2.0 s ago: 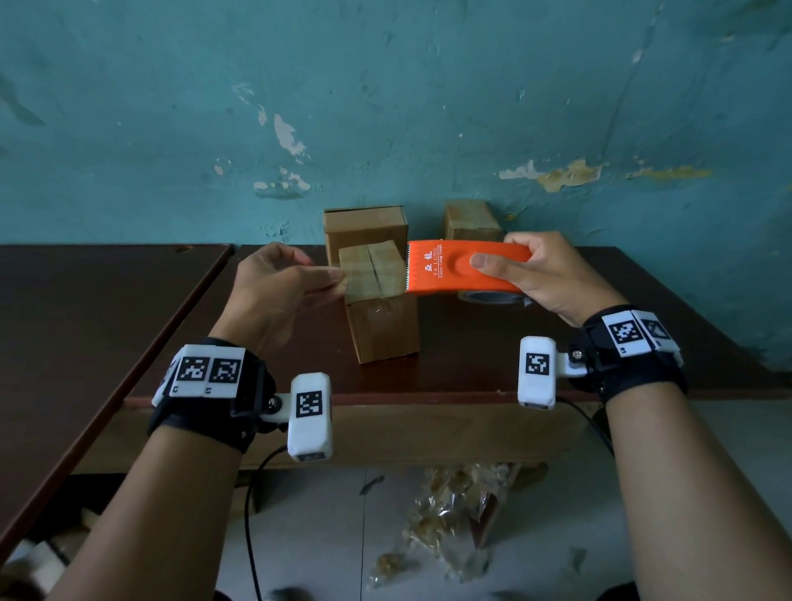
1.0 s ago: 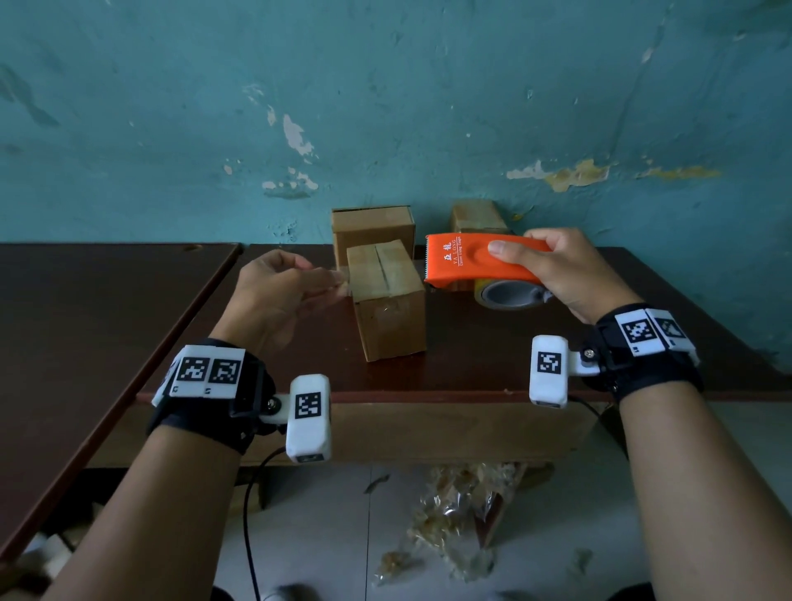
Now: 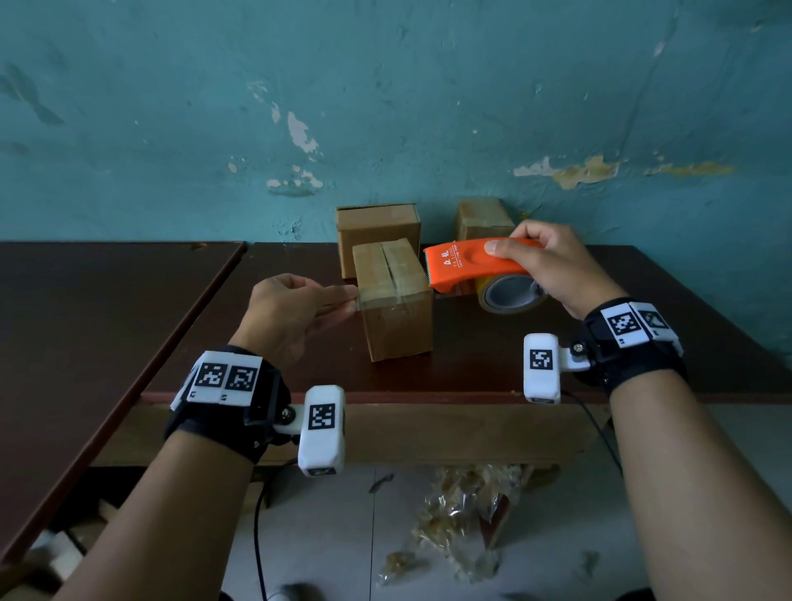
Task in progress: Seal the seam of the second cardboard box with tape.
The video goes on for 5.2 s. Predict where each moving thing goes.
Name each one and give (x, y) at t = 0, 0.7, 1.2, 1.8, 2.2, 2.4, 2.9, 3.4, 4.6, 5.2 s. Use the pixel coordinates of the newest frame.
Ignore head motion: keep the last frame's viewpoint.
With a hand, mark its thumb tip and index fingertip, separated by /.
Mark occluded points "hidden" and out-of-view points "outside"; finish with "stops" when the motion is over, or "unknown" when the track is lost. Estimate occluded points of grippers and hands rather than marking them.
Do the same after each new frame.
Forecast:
small taped cardboard box: (394, 300) (391, 299) (383, 300) (387, 301) (382, 302) (364, 303) (346, 301) stops
orange tape dispenser with tape roll: (486, 265) (484, 274) (468, 281) (470, 298) (452, 299) (435, 299) (427, 302) (435, 304) (435, 323) (441, 335)
left hand: (350, 288)/(326, 279) (363, 286)/(335, 289) (360, 270)/(316, 277) (395, 274)/(347, 270) (387, 267)/(337, 271) (369, 268)/(314, 271) (367, 272)/(294, 273) stops
right hand: (488, 243)/(506, 256) (483, 251)/(499, 269) (465, 262)/(485, 279) (464, 277)/(479, 313) (444, 281)/(457, 312) (427, 280)/(442, 311) (420, 282)/(443, 313) (424, 284)/(450, 316) (412, 295)/(443, 319) (416, 313)/(437, 337)

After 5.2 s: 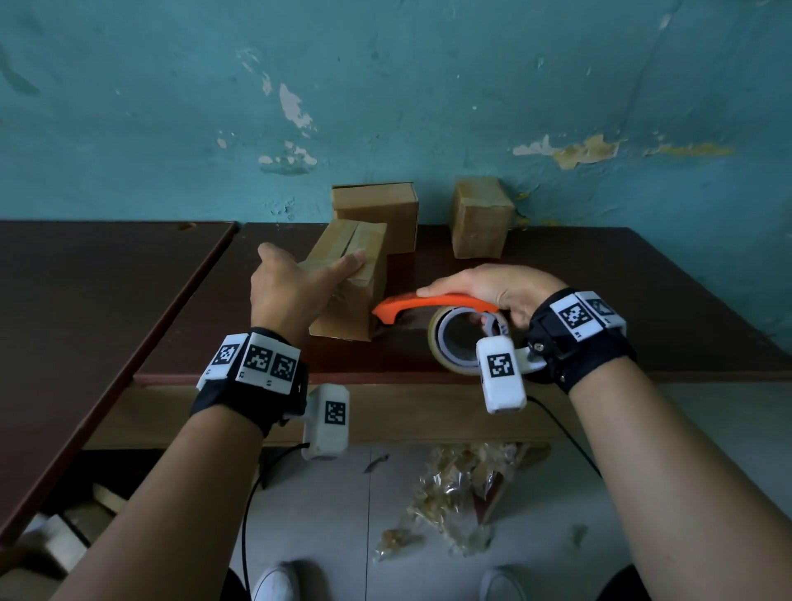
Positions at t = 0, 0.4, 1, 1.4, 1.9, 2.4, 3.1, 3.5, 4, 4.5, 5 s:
small taped cardboard box: (348, 280) (357, 279) (379, 279) stops
orange tape dispenser with tape roll: (445, 312) (479, 258) (484, 289) (506, 277) stops
left hand: (361, 250)/(293, 257) (367, 242)/(296, 261) (354, 235)/(335, 269) (365, 264)/(361, 269) (355, 270)/(349, 272) (353, 284)/(349, 279) (344, 264)/(356, 256) (340, 278)/(348, 261) (336, 292)/(345, 259) (346, 290)/(347, 257) (358, 287)/(347, 256)
right hand: (417, 293)/(437, 317) (478, 264)/(493, 272) (451, 251)/(465, 253) (395, 254)/(413, 254) (391, 261)/(420, 259) (392, 262)/(428, 259) (423, 262)/(413, 250) (422, 283)/(412, 251) (431, 289)/(418, 257) (417, 286)/(415, 256) (409, 283)/(412, 255)

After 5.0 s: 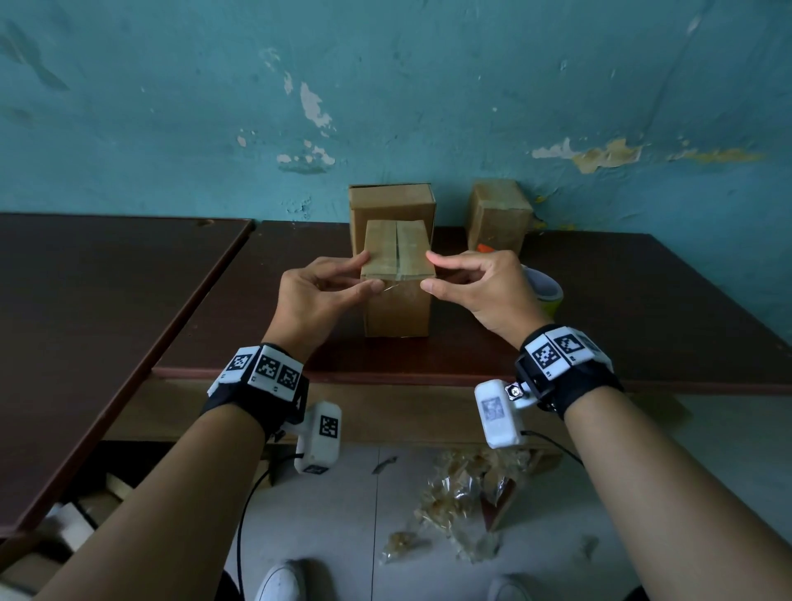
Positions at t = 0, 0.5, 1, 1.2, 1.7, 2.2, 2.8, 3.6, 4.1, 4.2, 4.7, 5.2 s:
left hand: (375, 287)/(365, 256) (375, 287)/(365, 256) (374, 286)/(364, 256) (372, 288)/(363, 258) (383, 285)/(374, 251) (379, 282)/(372, 248) (399, 258)/(381, 266) (410, 262)/(376, 266) (409, 278)/(375, 270) (408, 282)/(375, 271) (395, 283)/(376, 272) (403, 282)/(373, 276)
right hand: (427, 284)/(430, 256) (427, 284)/(431, 257) (426, 283)/(430, 256) (425, 283)/(427, 256) (434, 272)/(436, 236) (433, 278)/(438, 241) (429, 256)/(444, 264) (428, 265)/(432, 258) (426, 275)/(433, 254) (425, 277)/(433, 254) stops

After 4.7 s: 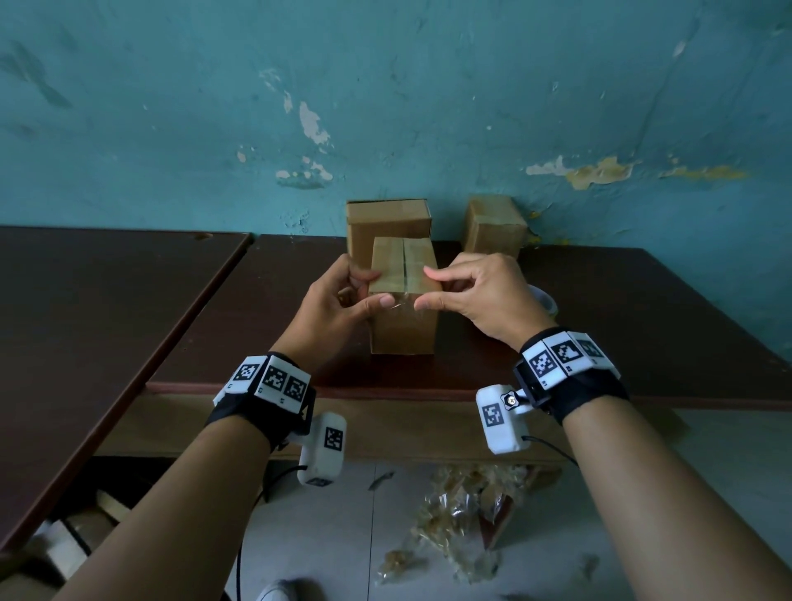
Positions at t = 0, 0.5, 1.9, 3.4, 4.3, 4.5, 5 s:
small taped cardboard box: (405, 295) (404, 295) (400, 293) (386, 303) (408, 300) stops
orange tape dispenser with tape roll: (538, 296) (538, 296) (538, 296) (538, 296) (538, 296) (538, 296) (491, 302)
left hand: (390, 298)/(371, 287) (398, 297)/(368, 290) (390, 275)/(355, 249) (371, 269)/(351, 262) (387, 272)/(373, 266) (389, 266)/(379, 263) (382, 255)/(372, 261)
right hand: (420, 301)/(425, 269) (422, 297)/(426, 268) (393, 293)/(414, 262) (423, 277)/(445, 250) (426, 267)/(438, 254) (425, 265)/(438, 255) (486, 266)/(497, 263)

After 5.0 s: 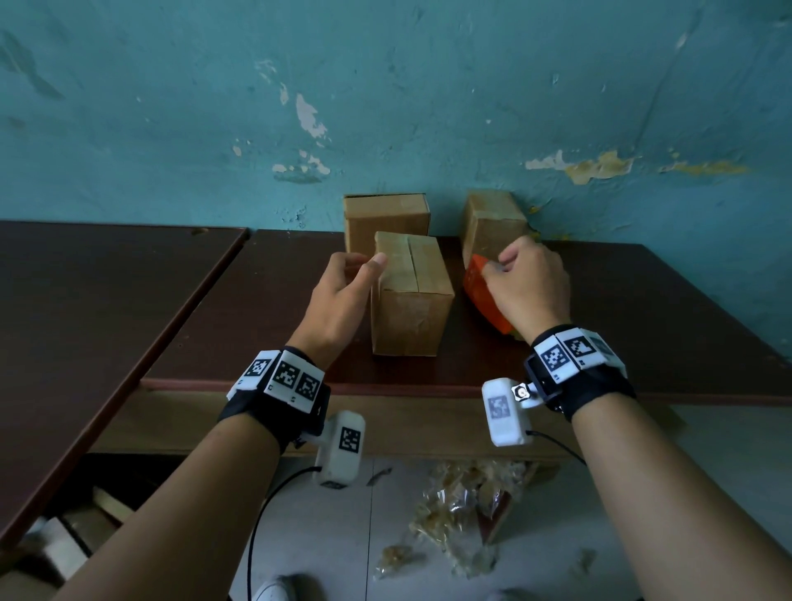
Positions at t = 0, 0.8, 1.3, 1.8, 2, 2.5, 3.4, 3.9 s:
orange tape dispenser with tape roll: (491, 297) (486, 239) (442, 228) (438, 231) (441, 235) (443, 246) (460, 248) (459, 248)
left hand: (380, 250)/(370, 256) (377, 236)/(373, 238) (371, 220)/(377, 200) (364, 225)/(358, 198) (368, 229)/(365, 200) (369, 234)/(338, 210) (380, 232)/(326, 208) (368, 232)/(311, 203)
right hand: (485, 262)/(497, 258) (486, 237)/(498, 263) (428, 223)/(473, 242) (429, 227)/(475, 244) (434, 229)/(478, 246) (429, 243)/(481, 257) (448, 245)/(494, 258) (446, 245)/(491, 257)

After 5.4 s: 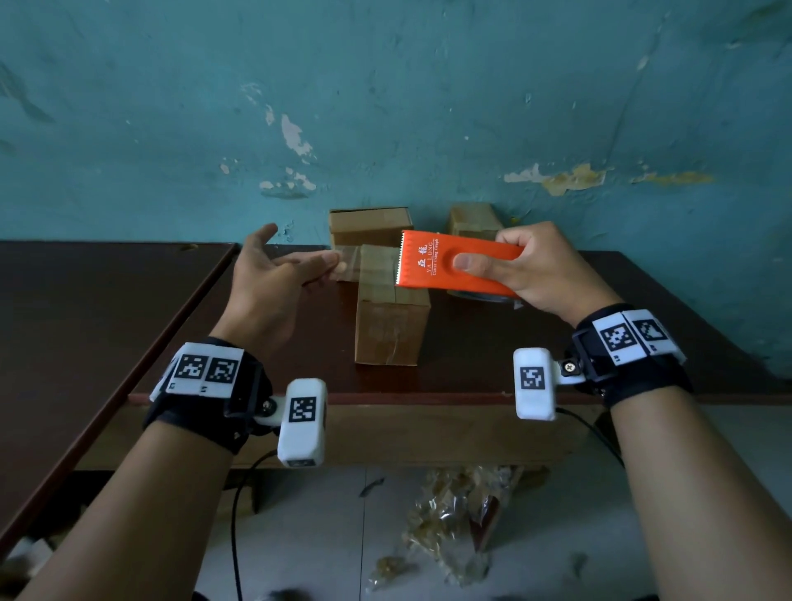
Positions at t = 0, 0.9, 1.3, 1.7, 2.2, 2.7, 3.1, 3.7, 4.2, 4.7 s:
orange tape dispenser with tape roll: (462, 264) (475, 269) (499, 279) (502, 284) (508, 293) (500, 296) (497, 302) (497, 303) (488, 306) (493, 309)
left hand: (330, 252)/(275, 226) (336, 258)/(283, 235) (331, 267)/(278, 245) (336, 278)/(295, 256) (340, 288)/(291, 267) (334, 287)/(300, 274) (333, 287)/(316, 281) (331, 292)/(325, 290) (371, 284)/(285, 265) (377, 285)/(348, 247)
right hand: (456, 259)/(495, 273) (472, 257)/(506, 276) (496, 264)/(527, 285) (496, 271)/(520, 290) (499, 278)/(523, 295) (489, 283)/(514, 304) (486, 286)/(508, 311) (487, 280)/(513, 310) (482, 286)/(496, 316) (486, 290)/(505, 321)

